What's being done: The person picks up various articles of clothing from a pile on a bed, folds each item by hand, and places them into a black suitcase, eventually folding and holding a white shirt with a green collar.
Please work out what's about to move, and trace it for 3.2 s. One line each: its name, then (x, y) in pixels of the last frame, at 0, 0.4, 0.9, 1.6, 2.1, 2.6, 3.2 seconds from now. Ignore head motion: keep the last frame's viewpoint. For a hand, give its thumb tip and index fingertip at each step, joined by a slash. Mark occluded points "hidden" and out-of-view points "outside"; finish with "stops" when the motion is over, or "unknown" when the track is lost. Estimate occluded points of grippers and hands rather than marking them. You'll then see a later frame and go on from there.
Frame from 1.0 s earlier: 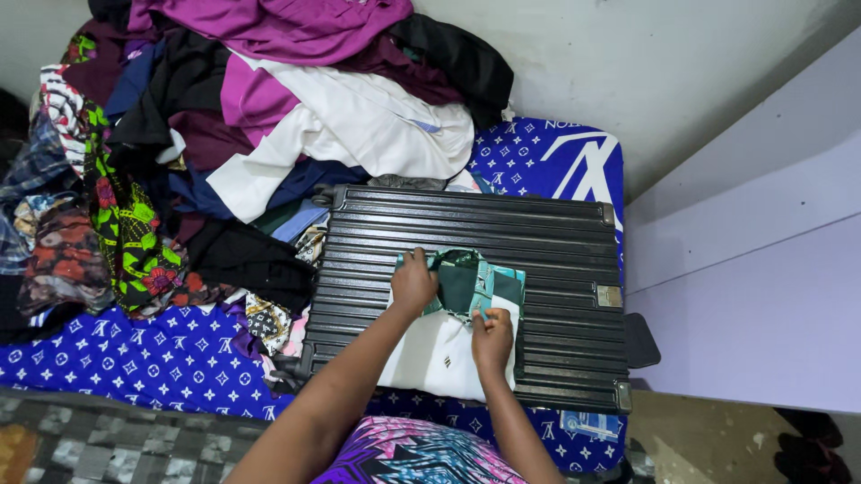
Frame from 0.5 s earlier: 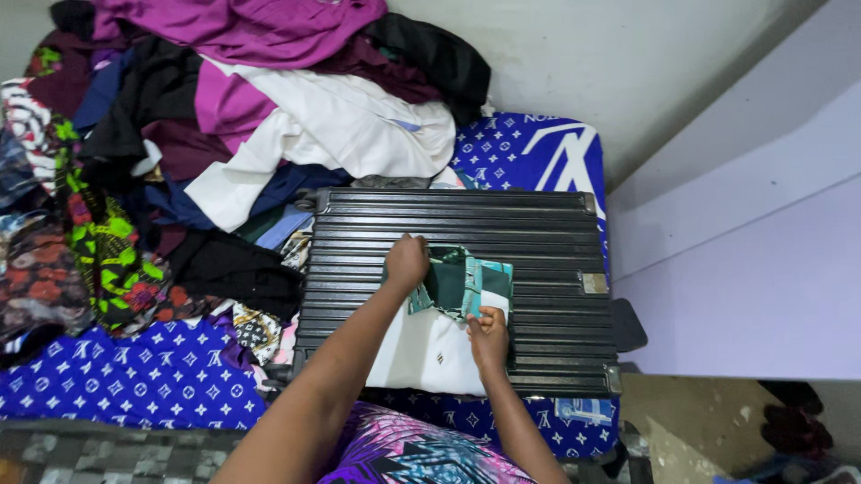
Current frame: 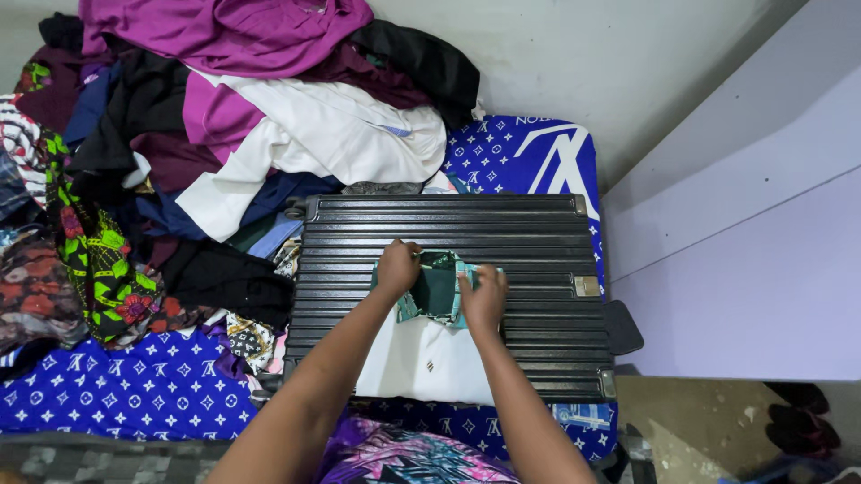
white shirt with green collar: (432, 331) (431, 334) (431, 333) (428, 332) (411, 366) (460, 382) outside
left hand: (417, 261)/(419, 251) (404, 258)/(413, 253) (367, 283)/(360, 277) (377, 325)/(377, 329) (363, 330)/(378, 342) (390, 332)/(423, 339) (713, 429)/(765, 427)
right hand: (460, 277)/(478, 272) (468, 262)/(471, 259) (487, 312)/(504, 305) (470, 333)/(477, 334) (470, 378)/(466, 375) (538, 412)/(521, 382) outside

